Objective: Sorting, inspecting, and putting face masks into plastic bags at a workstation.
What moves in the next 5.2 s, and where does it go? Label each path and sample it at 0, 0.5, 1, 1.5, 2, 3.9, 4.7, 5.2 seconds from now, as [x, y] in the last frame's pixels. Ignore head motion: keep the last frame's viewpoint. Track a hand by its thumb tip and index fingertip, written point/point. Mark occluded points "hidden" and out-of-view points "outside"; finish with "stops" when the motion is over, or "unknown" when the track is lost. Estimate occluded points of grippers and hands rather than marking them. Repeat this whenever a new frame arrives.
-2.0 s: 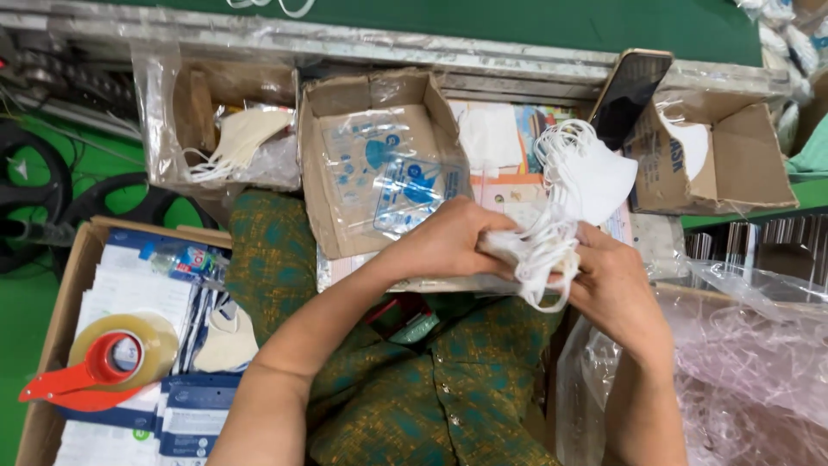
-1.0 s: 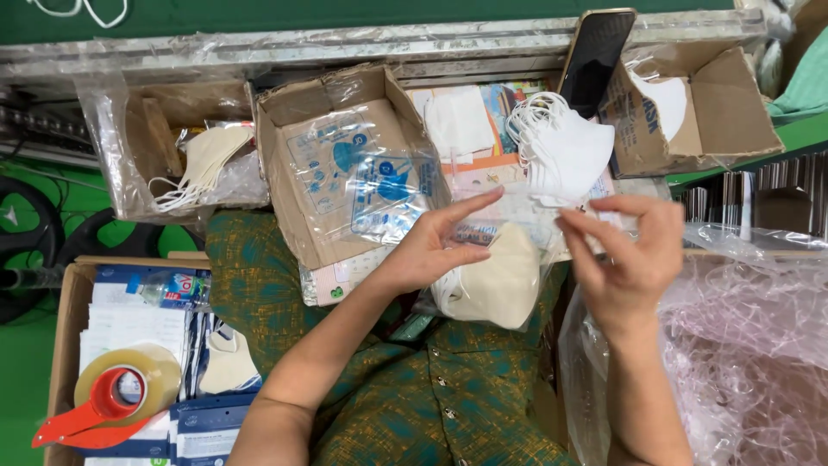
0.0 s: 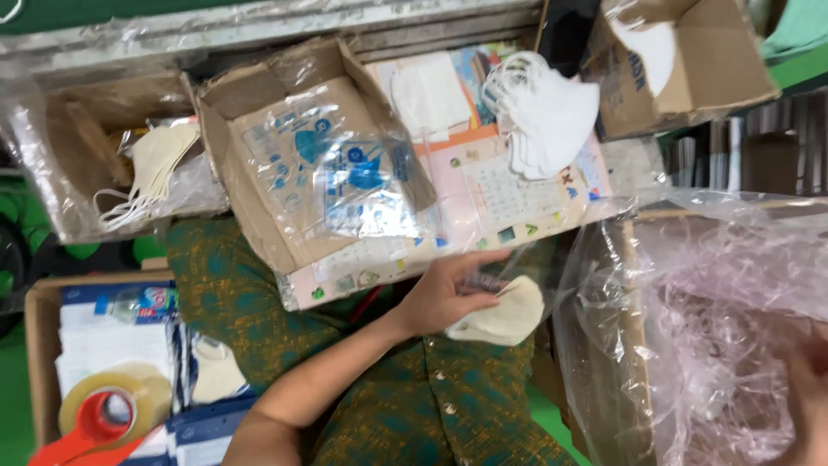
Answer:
stack of cream face masks: [502, 313] [499, 305] [507, 325] [574, 25] hidden hidden hidden hidden
clear printed plastic bag: [502, 298] [496, 294] [506, 315] [577, 25] hidden hidden hidden hidden
stack of cream face masks: hidden hidden hidden hidden hidden outside [550, 190] [468, 225]
clear printed plastic bag: [366, 184] [366, 184] [366, 184] [366, 184] [321, 157] [306, 151] stops
left hand: [494, 301]/[507, 252] [479, 288]/[491, 233] [442, 261]/[454, 273] [367, 184]/[360, 157] [338, 200]/[333, 166] [257, 3]/outside [455, 269]/[442, 190] [461, 246]/[449, 208]
right hand: [806, 317]/[820, 311] [556, 280]/[541, 258] [609, 291]/[593, 304] [629, 70]/[693, 26] [444, 212]/[451, 181] [614, 183]/[638, 140] [556, 200]/[563, 189] [469, 247]/[478, 197]

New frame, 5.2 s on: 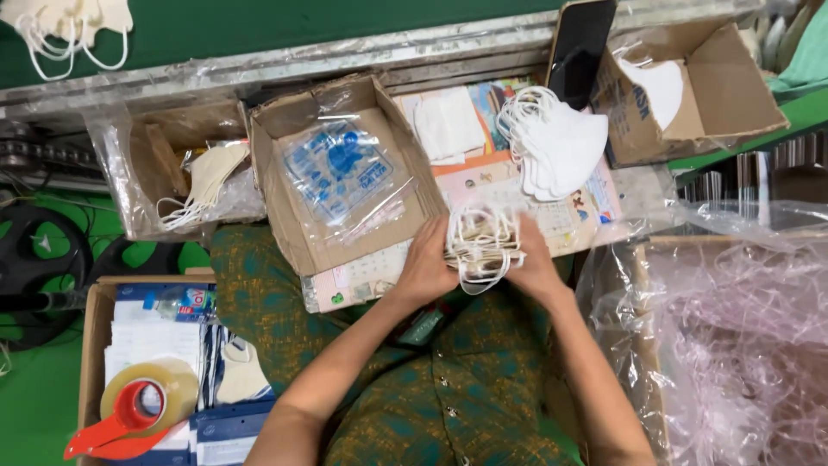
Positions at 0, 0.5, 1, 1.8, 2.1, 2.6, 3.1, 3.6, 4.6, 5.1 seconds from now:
stack of cream face masks: [483, 243] [481, 288] [518, 235] [475, 210] [443, 227] [514, 230] [493, 266] [483, 322] [489, 327] [506, 322]
clear printed plastic bag: [339, 168] [339, 168] [332, 166] [382, 198] [412, 199] [491, 211] [487, 260] [479, 309] [489, 305] [506, 308]
left hand: [476, 262]/[464, 226] [469, 285]/[479, 272] [369, 189]/[366, 187] [389, 198]/[387, 192] [435, 231]/[406, 164] [469, 267]/[473, 187] [493, 281]/[496, 257] [491, 313]/[505, 279] [487, 308]/[499, 244] [497, 307]/[514, 235]
right hand: [483, 266]/[492, 219] [463, 280]/[482, 201] [496, 252]/[509, 228] [459, 224]/[472, 204] [433, 228]/[445, 215] [535, 256]/[540, 237] [503, 278]/[504, 268] [498, 309]/[494, 294] [502, 255]/[499, 234] [572, 246]/[588, 245]

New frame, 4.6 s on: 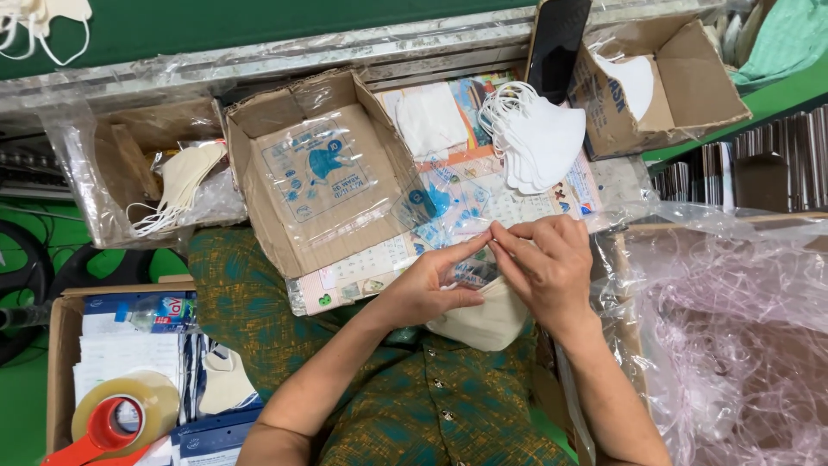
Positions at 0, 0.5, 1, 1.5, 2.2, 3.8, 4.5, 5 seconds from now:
stack of cream face masks: [481, 317] [498, 312] [490, 278] [484, 296] [486, 356] outside stops
clear printed plastic bag: [481, 295] [498, 300] [488, 264] [481, 283] [481, 348] outside stops
stack of cream face masks: hidden hidden hidden hidden hidden outside outside [477, 223]
left hand: [481, 299]/[491, 234] [492, 298]/[506, 224] [481, 259]/[477, 196] [475, 274]/[479, 213] [435, 275]/[456, 275] outside outside [447, 228]/[452, 216]
right hand: [496, 244]/[493, 224] [565, 233]/[581, 232] unknown

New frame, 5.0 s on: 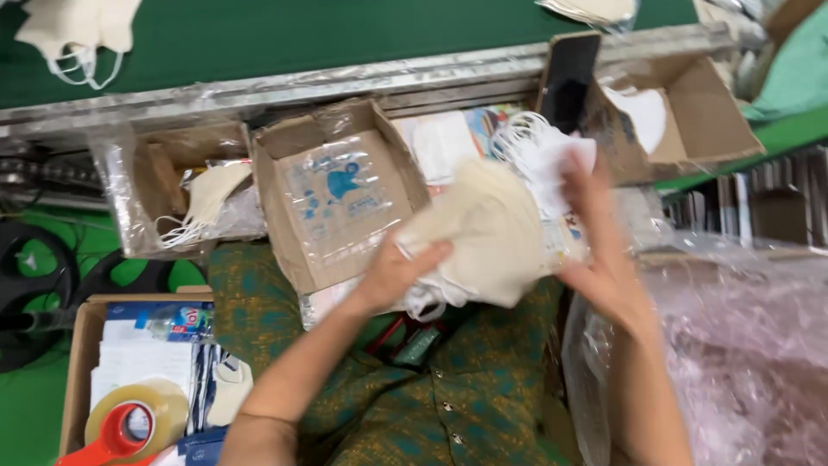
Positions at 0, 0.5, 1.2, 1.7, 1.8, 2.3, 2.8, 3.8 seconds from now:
stack of cream face masks: [476, 239] [655, 225] [498, 252] [511, 302] [528, 274] [628, 283] [565, 295] [533, 285]
clear printed plastic bag: [447, 227] [447, 227] [447, 227] [447, 227] [447, 227] [462, 254] [427, 256] [500, 256]
left hand: [446, 244]/[452, 232] [484, 308]/[491, 275] [497, 272]/[472, 223] [490, 290]/[510, 284] [505, 291]/[515, 289] [493, 278]/[470, 269] [456, 258]/[460, 257] [510, 285]/[509, 249]
right hand: [565, 274]/[600, 162] [618, 246]/[636, 249] [499, 271]/[513, 228] [496, 274]/[521, 215] [507, 285]/[515, 246] [600, 288]/[641, 263] [543, 311]/[571, 278] [534, 274]/[543, 262]

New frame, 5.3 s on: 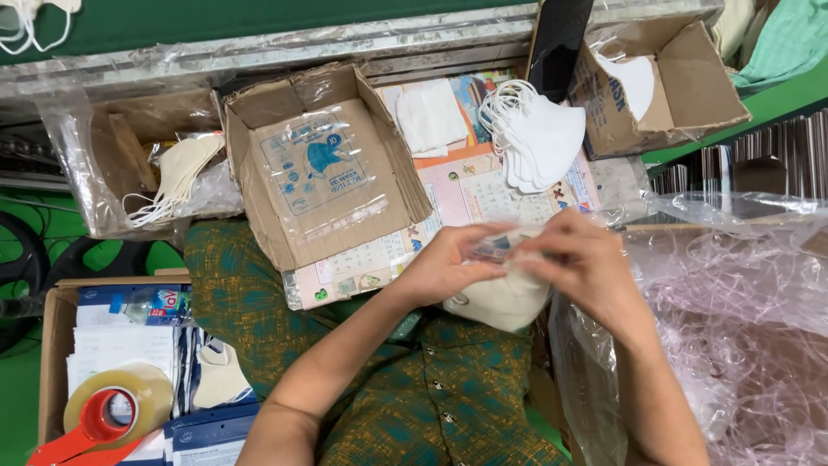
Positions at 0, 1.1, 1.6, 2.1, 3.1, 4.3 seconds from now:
stack of cream face masks: [502, 295] [500, 271] [507, 291] [510, 300] hidden hidden
clear printed plastic bag: [499, 278] [496, 257] [505, 277] [509, 290] hidden hidden
left hand: [502, 285]/[520, 241] [490, 259]/[479, 186] [480, 265]/[492, 215] [450, 246]/[459, 258] [385, 192]/[374, 157] outside
right hand: [517, 289]/[514, 273] [803, 329]/[813, 318] [565, 272]/[547, 251] [598, 271]/[591, 287] outside [466, 274]/[465, 263]

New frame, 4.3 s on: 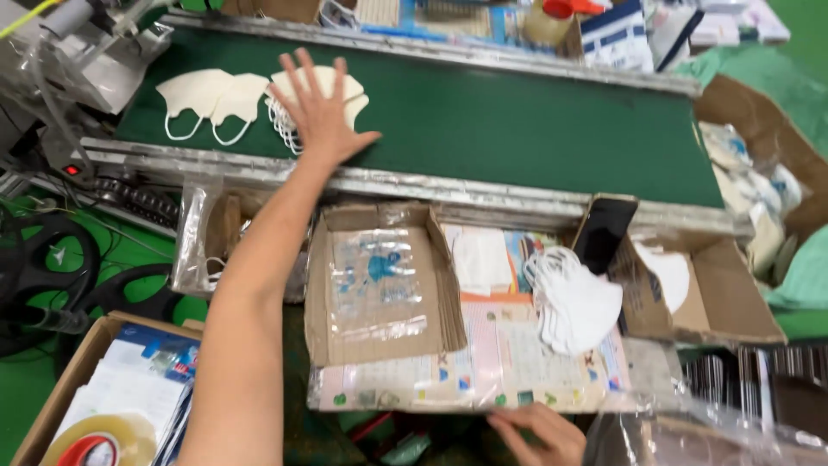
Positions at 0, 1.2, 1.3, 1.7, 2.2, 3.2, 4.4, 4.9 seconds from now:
stack of cream face masks: [317, 104] [623, 389] [615, 377] [488, 353] [488, 407] [523, 398] [531, 396] [525, 441]
clear printed plastic bag: [375, 272] [375, 272] [375, 272] [375, 272] [375, 272] [416, 281] [522, 386] [525, 422]
left hand: [382, 137]/[341, 59] [455, 351]/[470, 331] [471, 373]/[474, 326] [471, 382]/[474, 364] [476, 408]/[477, 376] [416, 300]/[416, 298] [509, 444]/[542, 355] [520, 434]/[538, 402]
right hand: [501, 415]/[503, 403] [614, 379]/[627, 352] [626, 374]/[646, 362] [536, 384]/[610, 348] [487, 409]/[495, 360] [495, 420]/[516, 385] [538, 433]/[555, 421] [545, 446]/[547, 424]

